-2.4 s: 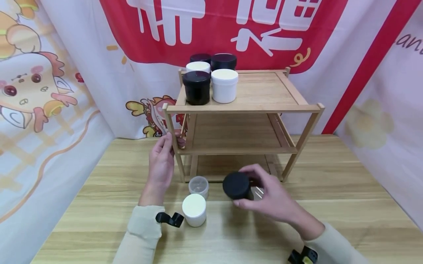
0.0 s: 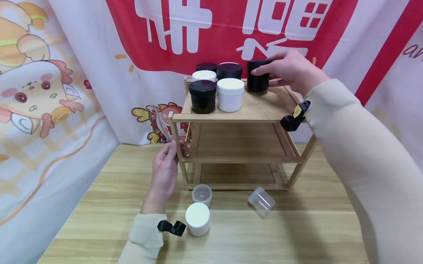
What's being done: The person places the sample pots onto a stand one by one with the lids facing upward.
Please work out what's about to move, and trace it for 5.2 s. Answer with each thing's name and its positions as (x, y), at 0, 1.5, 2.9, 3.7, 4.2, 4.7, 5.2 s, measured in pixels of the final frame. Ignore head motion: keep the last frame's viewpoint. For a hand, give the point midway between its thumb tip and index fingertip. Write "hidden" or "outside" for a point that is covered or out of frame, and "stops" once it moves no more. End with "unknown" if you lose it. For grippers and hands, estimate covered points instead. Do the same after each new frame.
clear sample pot: (262, 201) (262, 201) (262, 201) (262, 200) (264, 192) (270, 179) (276, 153)
right hand: (254, 65) (267, 63) (265, 183) (254, 198) (258, 188) (264, 174) (268, 147)

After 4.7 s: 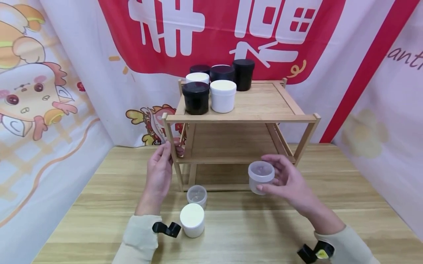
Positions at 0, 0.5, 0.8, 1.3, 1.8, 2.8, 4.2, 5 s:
clear sample pot: (261, 177) (265, 152) (270, 122) (266, 93) (253, 84) (245, 87) stops
right hand: (256, 173) (259, 147) (262, 116) (260, 86) (249, 77) (241, 83) (235, 178) (195, 220)

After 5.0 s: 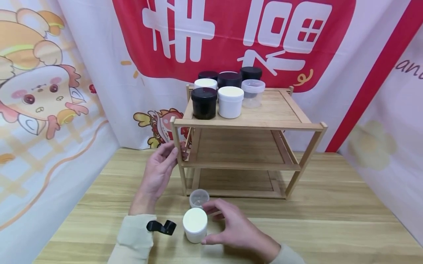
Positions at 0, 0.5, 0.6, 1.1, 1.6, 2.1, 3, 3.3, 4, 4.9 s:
white sample pot: (196, 225) (196, 224) (196, 224) (196, 225) (199, 223) (209, 213) (247, 182) (260, 161) (273, 123) (260, 100)
right hand: (199, 224) (193, 225) (193, 225) (193, 225) (197, 223) (207, 214) (245, 181) (260, 160) (273, 122) (260, 97)

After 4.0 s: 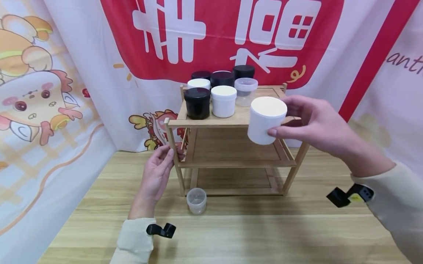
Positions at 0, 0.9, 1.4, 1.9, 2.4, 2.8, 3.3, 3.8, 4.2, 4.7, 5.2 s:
white sample pot: (266, 120) (253, 98) (251, 98) stops
right hand: (266, 119) (253, 95) (250, 97) (258, 89) (275, 98) (262, 139) (245, 178) (221, 190) (209, 190) (199, 196) (196, 198)

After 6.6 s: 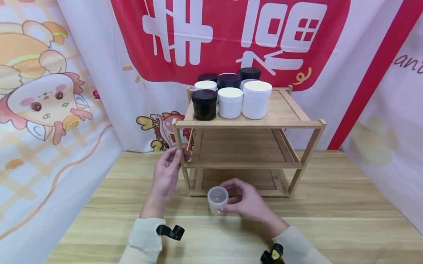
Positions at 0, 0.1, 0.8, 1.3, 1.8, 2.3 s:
clear sample pot: (218, 199) (222, 196) (257, 166) (271, 151) (292, 119) hidden
right hand: (217, 198) (221, 195) (257, 161) (273, 145) (296, 113) unknown

